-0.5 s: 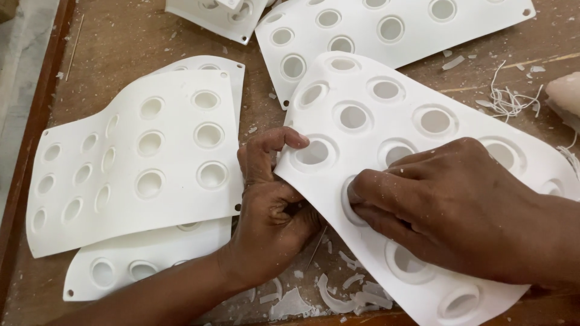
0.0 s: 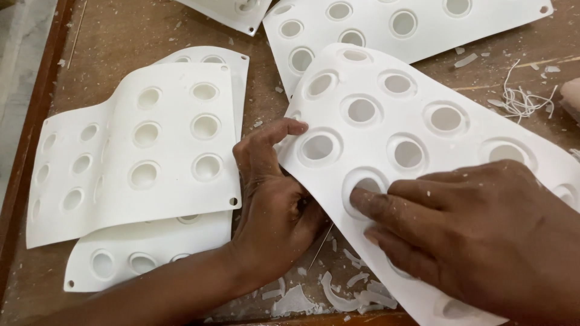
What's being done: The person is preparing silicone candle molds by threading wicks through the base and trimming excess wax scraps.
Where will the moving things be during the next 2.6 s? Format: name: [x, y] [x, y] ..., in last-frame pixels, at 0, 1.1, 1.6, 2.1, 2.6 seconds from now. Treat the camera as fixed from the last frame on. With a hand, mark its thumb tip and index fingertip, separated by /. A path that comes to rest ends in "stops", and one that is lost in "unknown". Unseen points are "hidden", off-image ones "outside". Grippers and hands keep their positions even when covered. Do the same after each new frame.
white silicone candle mold: [421, 181] [384, 172] [396, 168] [404, 161] [401, 162]
thin white wick: [321, 245] [305, 240] [318, 232] stops
left hand: [335, 202]/[333, 194] [322, 198]/[333, 194] [330, 191]/[341, 181] [338, 207]/[345, 193] [327, 184]/[321, 184]
right hand: [379, 245]/[367, 195] [410, 208]/[381, 174] [409, 192]/[382, 170] [372, 199]/[377, 186] [353, 169]/[367, 165]

